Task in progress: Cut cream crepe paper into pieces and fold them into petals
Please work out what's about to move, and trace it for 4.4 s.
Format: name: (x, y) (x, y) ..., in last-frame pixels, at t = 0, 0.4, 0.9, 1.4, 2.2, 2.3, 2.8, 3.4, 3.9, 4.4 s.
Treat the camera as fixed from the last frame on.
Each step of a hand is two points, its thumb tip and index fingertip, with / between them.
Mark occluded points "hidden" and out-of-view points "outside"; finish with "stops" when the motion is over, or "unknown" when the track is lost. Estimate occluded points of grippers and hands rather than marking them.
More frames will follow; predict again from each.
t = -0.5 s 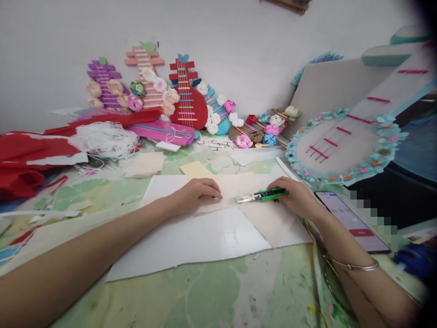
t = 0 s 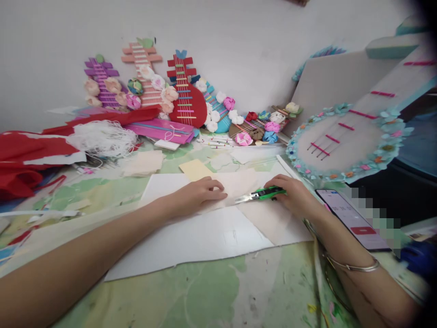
green utility knife: (265, 193) (266, 193) (266, 197) (267, 198) (266, 199) (265, 198) (259, 199) (259, 200) (253, 201) (258, 202)
right hand: (281, 195)/(265, 190) (282, 196)/(267, 191) (282, 199)/(267, 195) (286, 201)/(269, 196) (281, 202)/(267, 198) (281, 202)/(266, 197) (274, 201)/(258, 195) (275, 202)/(260, 197) (269, 203)/(252, 198) (273, 203)/(258, 200)

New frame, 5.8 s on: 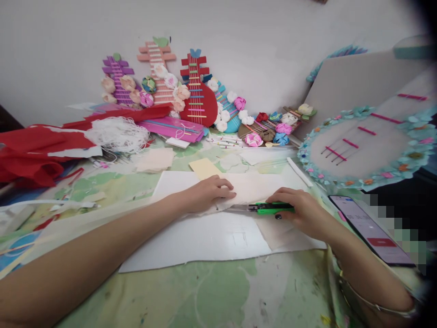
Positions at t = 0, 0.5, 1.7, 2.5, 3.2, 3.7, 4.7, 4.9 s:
green utility knife: (267, 208) (266, 210) (275, 185) (269, 190) stops
small cream crepe paper piece: (246, 188) (244, 188) (237, 187) (228, 185) (230, 182) (228, 171) (179, 134) (155, 155)
left hand: (227, 196)/(237, 198) (227, 195)/(237, 198) (220, 188)/(215, 180) (216, 177)/(216, 171) (227, 170)/(225, 167) (221, 169)/(220, 168) (174, 124)/(176, 124) (158, 147)/(157, 149)
right hand: (286, 212)/(267, 207) (282, 214)/(266, 209) (282, 196)/(280, 189) (280, 199)/(275, 195) stops

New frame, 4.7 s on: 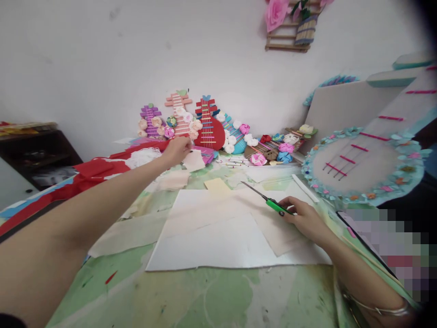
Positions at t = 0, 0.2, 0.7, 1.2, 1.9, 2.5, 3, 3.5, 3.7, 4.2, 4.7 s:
green utility knife: (272, 204) (272, 204) (271, 206) (273, 204) (288, 217) (292, 213) (301, 212) (292, 213) (293, 216) (285, 228) (281, 225)
yellow template card: (218, 188) (218, 188) (218, 188) (218, 188) (218, 188) (218, 188) (221, 189) (233, 177) (249, 208) (257, 228) (253, 231)
long cream crepe paper strip: (189, 218) (189, 218) (189, 218) (189, 218) (188, 212) (178, 209) stops
small cream crepe paper piece: (194, 160) (177, 177) (176, 180) (176, 183) stops
left hand: (190, 152)/(192, 152) (177, 170)/(177, 171) (173, 189)/(176, 190) (174, 188)/(175, 184) (154, 208)/(141, 205) (198, 177)/(194, 176) (221, 181)/(217, 178) (223, 159)/(219, 160) (244, 183)/(238, 183) (243, 204)/(245, 203) (239, 242)/(238, 203)
right hand: (283, 213)/(278, 208) (282, 213)/(278, 210) (281, 213)/(277, 209) (282, 213)/(278, 208) (281, 212)/(282, 207) (286, 197)/(282, 203) (296, 189)/(292, 200) (291, 214)/(287, 200) (290, 219)/(282, 198) (265, 222)/(268, 222) (264, 224)/(264, 218)

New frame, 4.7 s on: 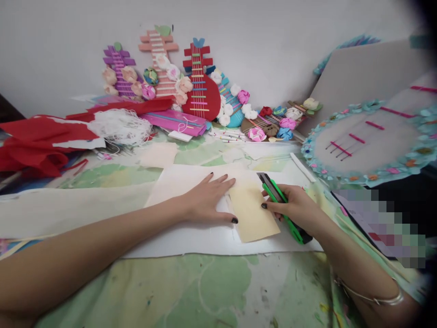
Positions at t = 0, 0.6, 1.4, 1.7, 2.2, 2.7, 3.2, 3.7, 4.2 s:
green utility knife: (282, 206) (281, 193) (262, 195) stops
yellow template card: (253, 212) (251, 198) (249, 212) stops
left hand: (237, 223)/(235, 181) (235, 224)/(243, 188) (232, 218)/(237, 182) stops
right hand: (264, 204)/(263, 197) (265, 196)/(264, 187) (266, 208)/(263, 204) (266, 209)/(261, 203) (264, 209)/(268, 209) (262, 209)/(268, 210) (262, 209)/(265, 208) stops

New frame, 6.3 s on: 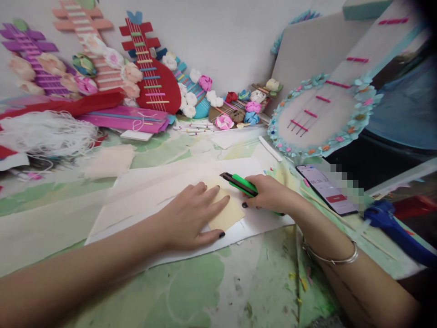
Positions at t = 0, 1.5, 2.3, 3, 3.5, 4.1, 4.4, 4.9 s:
green utility knife: (244, 187) (244, 187) (249, 189) (250, 178) (252, 168) (271, 157) (267, 161) (262, 159)
left hand: (222, 234)/(231, 201) (222, 229)/(228, 198) (223, 229)/(229, 198) (224, 229)/(228, 197) (234, 228)/(228, 197) stops
right hand: (247, 203)/(247, 196) (246, 204)/(248, 197) (242, 193)/(249, 195) (251, 163)/(240, 157) (247, 178)/(246, 164) (270, 148)/(260, 164) (261, 153)/(252, 163) (240, 168)/(246, 164)

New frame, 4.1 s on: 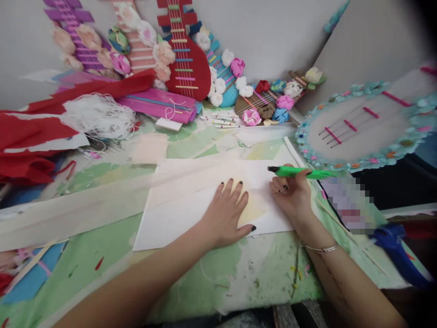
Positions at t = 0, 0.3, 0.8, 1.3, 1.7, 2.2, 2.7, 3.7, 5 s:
green utility knife: (299, 172) (293, 174) (290, 172) (281, 188) (274, 193) (273, 193) (273, 193) (274, 196) (276, 200)
left hand: (255, 227)/(248, 194) (255, 227)/(248, 195) (254, 226)/(249, 195) (248, 214)/(248, 194) stops
right hand: (301, 165)/(286, 176) (289, 166)/(277, 172) (267, 176)/(272, 173) (257, 181)/(254, 173) (252, 184)/(250, 175) (252, 184)/(248, 175) (252, 184)/(248, 175) (254, 186)/(250, 177) (254, 189)/(251, 181)

